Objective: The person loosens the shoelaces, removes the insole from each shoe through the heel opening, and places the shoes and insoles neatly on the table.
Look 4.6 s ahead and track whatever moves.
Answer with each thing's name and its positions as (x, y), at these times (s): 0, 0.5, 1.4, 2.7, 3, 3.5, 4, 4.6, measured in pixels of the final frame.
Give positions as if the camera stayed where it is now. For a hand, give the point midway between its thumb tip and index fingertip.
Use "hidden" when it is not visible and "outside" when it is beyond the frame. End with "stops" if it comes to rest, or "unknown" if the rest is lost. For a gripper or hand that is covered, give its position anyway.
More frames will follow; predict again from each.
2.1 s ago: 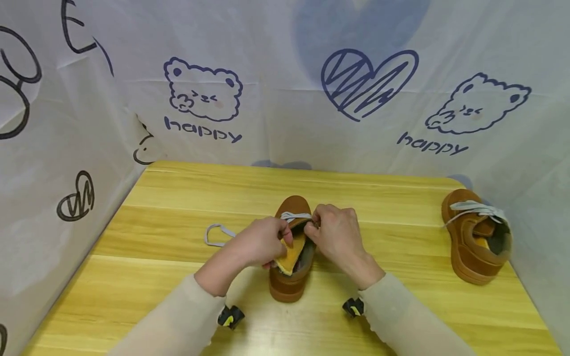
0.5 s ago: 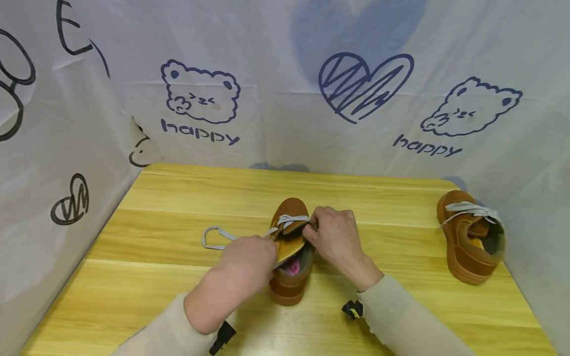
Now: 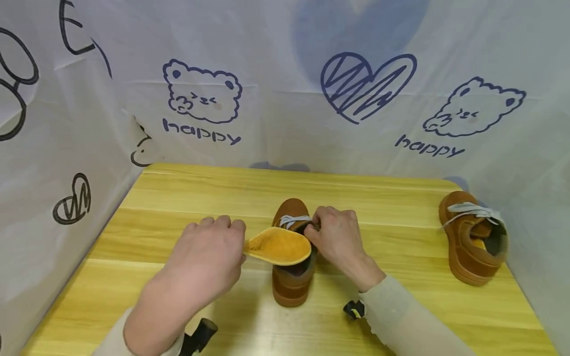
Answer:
brown shoe with pink footbed: (293, 254) (295, 256) (304, 257) (310, 255) (313, 255) stops
orange insole: (258, 246) (249, 253) (191, 241) (166, 271) (176, 283) (181, 283) (183, 283) (173, 273)
left hand: (240, 252) (235, 258) (182, 260) (173, 292) (180, 304) (185, 297) (186, 293) (178, 281)
right hand: (312, 226) (313, 226) (319, 226) (326, 225) (328, 225) (331, 223) stops

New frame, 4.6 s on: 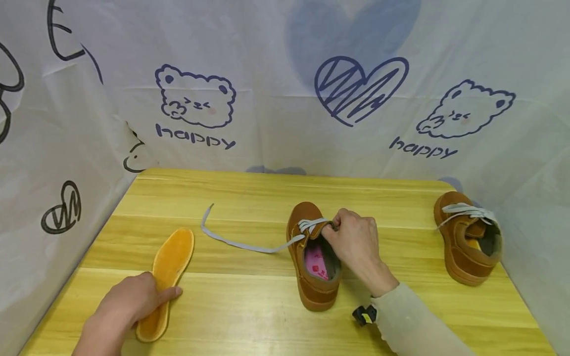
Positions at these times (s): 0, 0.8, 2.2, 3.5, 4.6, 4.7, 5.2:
brown shoe with pink footbed: (313, 257) (314, 257) (312, 257) (287, 255) (287, 247) stops
orange insole: (166, 282) (176, 285) (182, 284) stops
left hand: (173, 289) (182, 291) (232, 253) (274, 228) (295, 246) (294, 245) (289, 241)
right hand: (329, 227) (329, 226) (326, 226) (308, 225) (301, 230) stops

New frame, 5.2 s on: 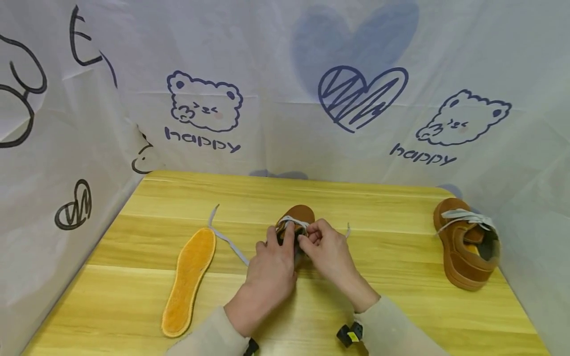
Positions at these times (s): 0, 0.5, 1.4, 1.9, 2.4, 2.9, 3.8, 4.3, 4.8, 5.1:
brown shoe with pink footbed: (288, 247) (277, 234) (215, 194) (177, 194) (166, 199) (161, 201) (158, 202) stops
left hand: (292, 242) (278, 226) (216, 187) (182, 186) (170, 187) (164, 189) (164, 192) (161, 194) (188, 193) (232, 201)
right hand: (300, 232) (296, 229) (285, 238) (270, 244) (252, 243) unknown

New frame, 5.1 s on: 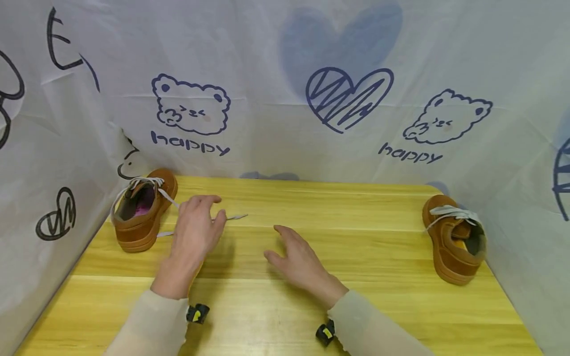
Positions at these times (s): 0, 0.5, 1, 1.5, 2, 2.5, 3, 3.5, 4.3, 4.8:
brown shoe with orange footbed: (454, 239) (454, 239) (454, 239) (454, 239) (454, 239) (455, 237) (443, 240) (411, 244) (359, 248) (335, 255)
light gray shoelace: (453, 213) (453, 213) (453, 213) (453, 213) (453, 213) (453, 213) (442, 214) (408, 216) (356, 220) (335, 226)
left hand: (222, 204) (266, 237) (287, 253) (294, 259) (299, 264) (298, 265) (301, 264) (312, 258) (332, 253) (325, 251)
right hand: (269, 235) (295, 233) (316, 232) (374, 222) (430, 217) (444, 221) (432, 223) (401, 225) (353, 233) (331, 240)

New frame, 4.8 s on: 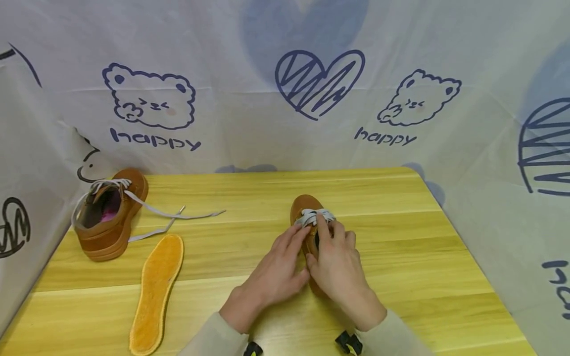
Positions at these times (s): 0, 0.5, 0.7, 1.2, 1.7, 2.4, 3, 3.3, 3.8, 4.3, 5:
brown shoe with orange footbed: (314, 245) (295, 252) (288, 256) (287, 262) stops
light gray shoelace: (313, 217) (294, 225) (289, 229) (287, 234) (286, 237) (286, 237) (287, 237) (287, 237) (287, 238) (285, 239) (277, 239)
left hand: (305, 242) (285, 252) (280, 255) (278, 261) (272, 259) (265, 252) (272, 238) (274, 240) (276, 242) (265, 244) (219, 237)
right hand: (311, 231) (292, 242) (285, 245) (279, 253) (288, 246) (312, 230) (296, 243) (294, 244) (295, 244) (293, 246) (293, 250)

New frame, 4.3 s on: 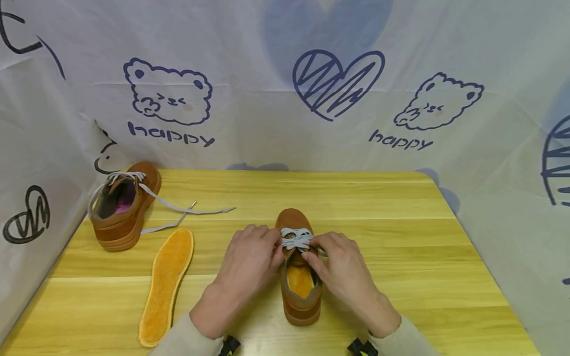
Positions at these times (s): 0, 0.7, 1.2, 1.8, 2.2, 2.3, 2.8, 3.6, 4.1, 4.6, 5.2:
left hand: (275, 243) (231, 234) (179, 219) (153, 219) (197, 230) (205, 233) (249, 245) (287, 253) (286, 253) (287, 253) (287, 246)
right hand: (304, 247) (304, 250) (303, 250) (306, 249) (308, 248) (308, 247) (307, 229) (331, 218) (378, 218) (369, 225) (329, 229)

